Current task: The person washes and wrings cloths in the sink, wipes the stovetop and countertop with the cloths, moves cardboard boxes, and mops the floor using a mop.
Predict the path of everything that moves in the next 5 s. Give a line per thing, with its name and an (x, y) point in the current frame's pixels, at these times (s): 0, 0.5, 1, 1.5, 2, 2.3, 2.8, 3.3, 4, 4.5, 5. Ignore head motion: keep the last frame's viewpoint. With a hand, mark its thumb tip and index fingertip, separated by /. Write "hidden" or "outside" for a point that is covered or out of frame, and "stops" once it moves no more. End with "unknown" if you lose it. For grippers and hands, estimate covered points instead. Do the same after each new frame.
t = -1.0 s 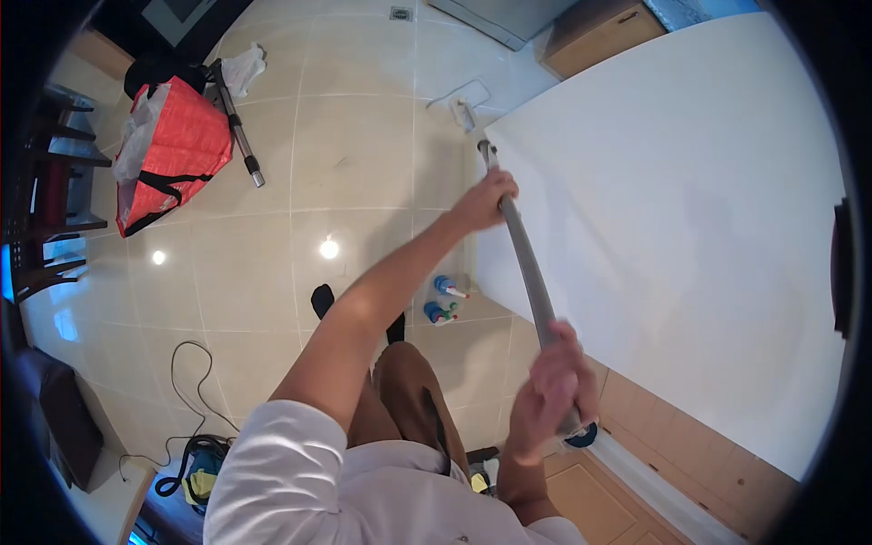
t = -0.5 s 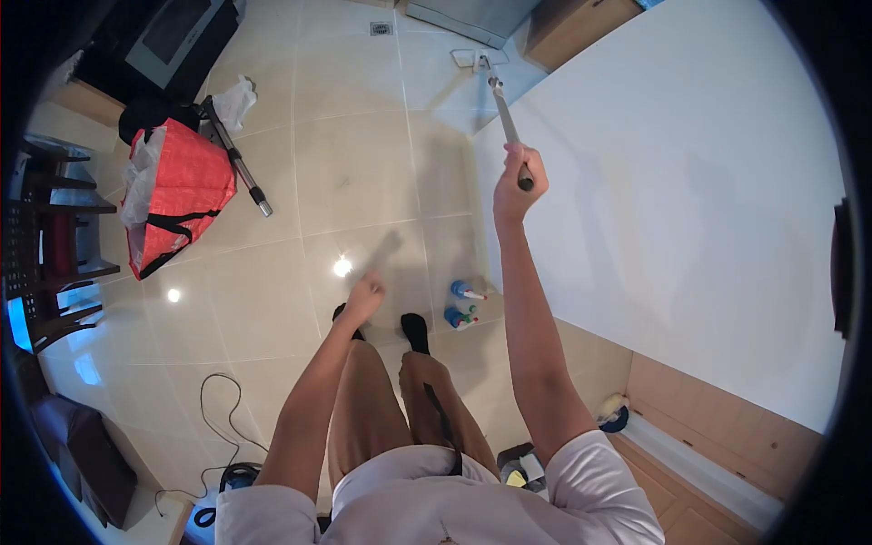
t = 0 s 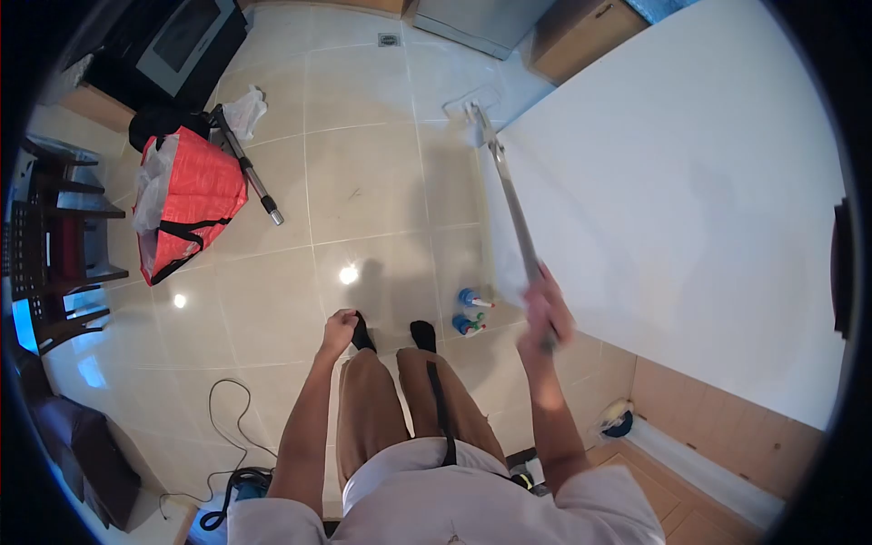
flat mop with long grey handle: (501, 163) (485, 154) (488, 144) (513, 168) (490, 173) (479, 171) (451, 123) (444, 286) (363, 223) (330, 66) outside
left hand: (353, 315)/(353, 309) (324, 369)/(325, 367) (339, 350)/(338, 344) (395, 295)/(397, 289) (351, 329)/(352, 322) (378, 308)/(380, 303) (411, 280)/(406, 257) (482, 338)/(482, 331) (432, 298)/(426, 291) (367, 121)/(370, 111) (342, 22)/(340, 16)
right hand: (542, 286)/(533, 292) (457, 196)/(463, 210) (481, 224)/(480, 223) (606, 313)/(596, 310) (579, 325)/(563, 321) (568, 330)/(556, 328) (513, 227)/(510, 215) (588, 491)/(582, 480) (492, 433)/(482, 435) (405, 136)/(399, 151) (351, 5)/(358, 6)

